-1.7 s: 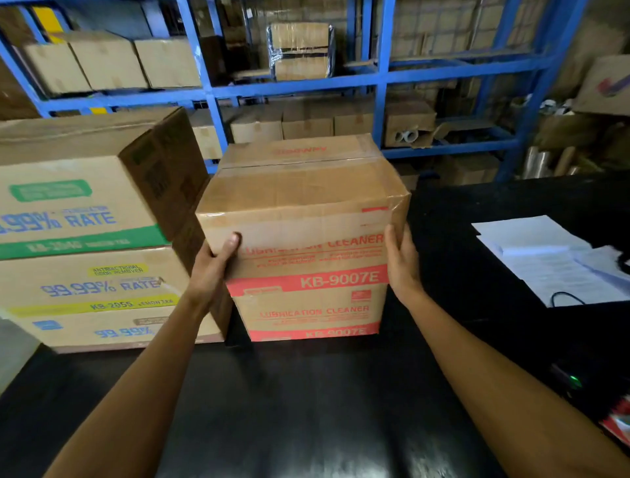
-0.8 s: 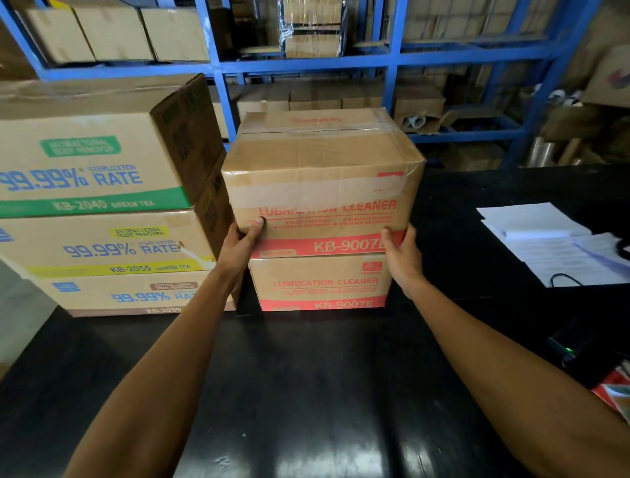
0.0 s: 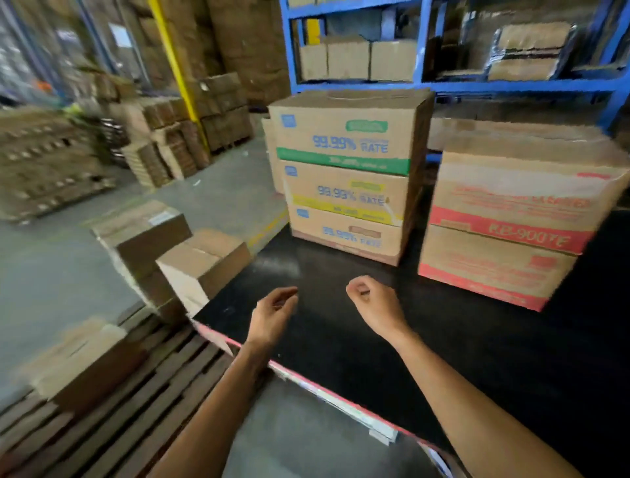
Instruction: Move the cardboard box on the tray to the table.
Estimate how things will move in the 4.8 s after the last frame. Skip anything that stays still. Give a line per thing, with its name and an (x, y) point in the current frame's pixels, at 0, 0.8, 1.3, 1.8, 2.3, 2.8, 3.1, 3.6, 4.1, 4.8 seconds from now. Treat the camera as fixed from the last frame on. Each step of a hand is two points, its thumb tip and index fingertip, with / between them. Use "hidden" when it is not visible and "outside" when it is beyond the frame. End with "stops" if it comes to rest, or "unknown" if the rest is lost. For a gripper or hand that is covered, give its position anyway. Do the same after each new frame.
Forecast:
Glodway lubrication cleaner carton: (79, 365) (79, 365) (79, 365) (78, 358) (90, 370) (51, 333) (0, 281) outside (34, 201) (164, 231)
left hand: (296, 301)/(298, 293) outside/(3, 355) outside (41, 357)/(36, 377) (52, 374)/(51, 381) (4, 338)/(4, 343) outside outside outside (115, 206)/(127, 216)
right hand: (347, 288)/(348, 288) (57, 316)/(69, 311) (43, 296)/(57, 290) (85, 324)/(102, 315) (105, 331)/(125, 338) (68, 302)/(86, 302) (19, 246)/(42, 249) (5, 190)/(28, 188) (50, 186)/(66, 190) (201, 242)/(220, 241)

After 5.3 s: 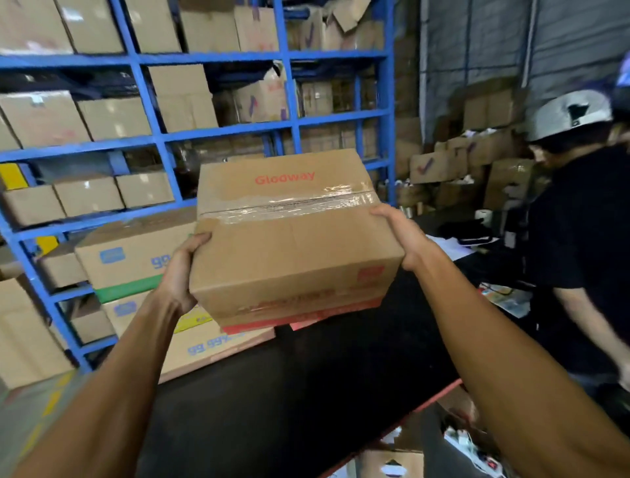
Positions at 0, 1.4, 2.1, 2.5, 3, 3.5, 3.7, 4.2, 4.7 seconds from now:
Glodway lubrication cleaner carton: (293, 239) (338, 174) (330, 176) (330, 176) (275, 195) stops
left hand: (210, 239)/(224, 242) (295, 190)/(281, 194) (292, 214)/(276, 216) (289, 218)/(275, 219) (296, 232)/(286, 230) (236, 340)/(226, 336) (157, 446)/(153, 438) outside outside
right hand: (366, 211)/(360, 220) (361, 170)/(352, 174) (351, 199)/(350, 195) (352, 199)/(352, 196) (345, 218)/(353, 206) (264, 310)/(262, 313) (199, 391)/(198, 393) outside outside

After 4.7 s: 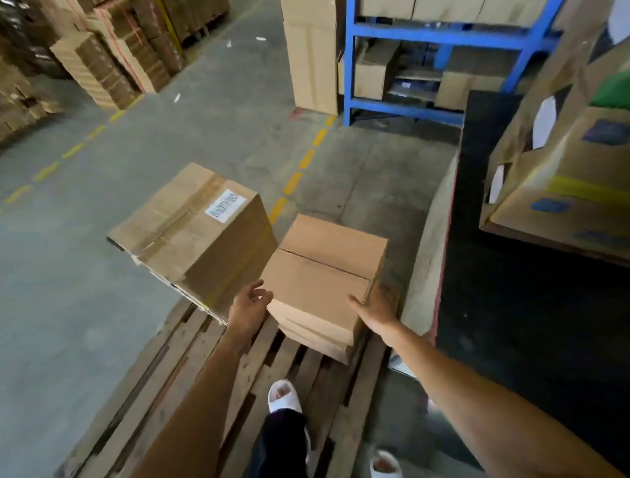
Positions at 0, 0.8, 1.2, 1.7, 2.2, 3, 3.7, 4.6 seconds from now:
plain brown cardboard box: (325, 271) (326, 272) (362, 248) outside outside outside outside outside
left hand: (272, 295)/(266, 285) (286, 269)/(286, 277) (310, 265)/(312, 262) outside/(616, 367) outside outside outside outside
right hand: (348, 295)/(375, 283) (347, 274)/(361, 283) (422, 292)/(436, 281) outside outside outside outside outside

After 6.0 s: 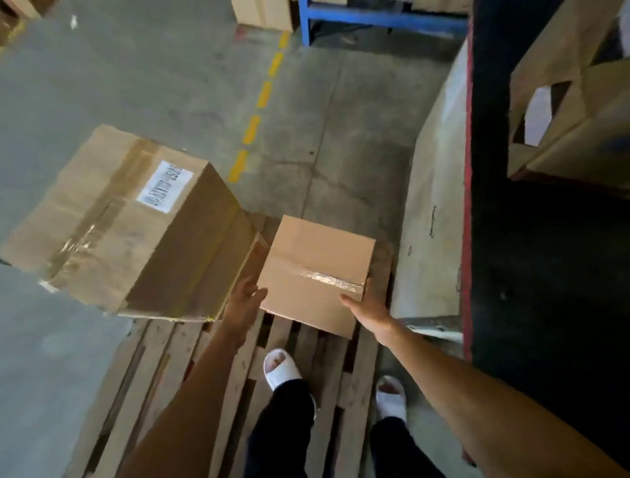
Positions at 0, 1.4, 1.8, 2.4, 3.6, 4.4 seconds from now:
plain brown cardboard box: (315, 276) outside hidden hidden hidden outside
left hand: (269, 293)/(262, 286) (477, 455)/(417, 361) unknown
right hand: (337, 297)/(355, 279) outside unknown

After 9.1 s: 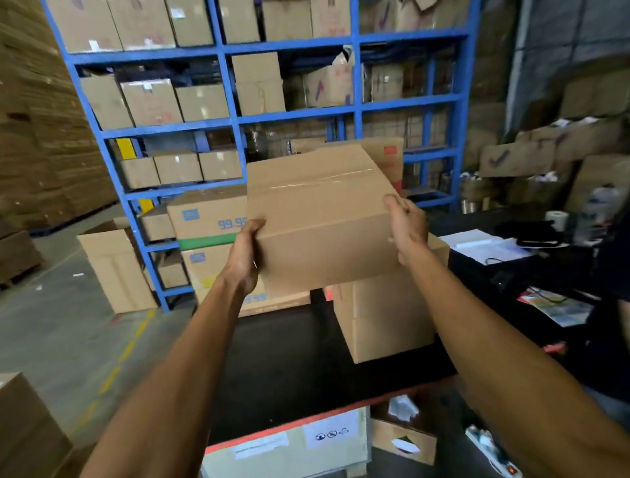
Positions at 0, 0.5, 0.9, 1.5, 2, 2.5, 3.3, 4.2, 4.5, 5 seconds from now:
plain brown cardboard box: (325, 217) (419, 210) (408, 207) (398, 207) (396, 208) (395, 207) (395, 208) hidden hidden hidden
left hand: (265, 222)/(276, 225) (371, 197)/(383, 201) (369, 193)/(367, 194) (368, 255)/(359, 253) (368, 260)/(361, 255) (364, 261)/(354, 255) (319, 318)/(311, 309) outside outside outside
right hand: (387, 195)/(384, 202) (468, 178)/(460, 184) (445, 196)/(447, 188) (446, 247)/(445, 236) (446, 246)/(443, 239) (445, 241)/(442, 239) (376, 305)/(375, 302) (41, 429)/(51, 428) outside outside

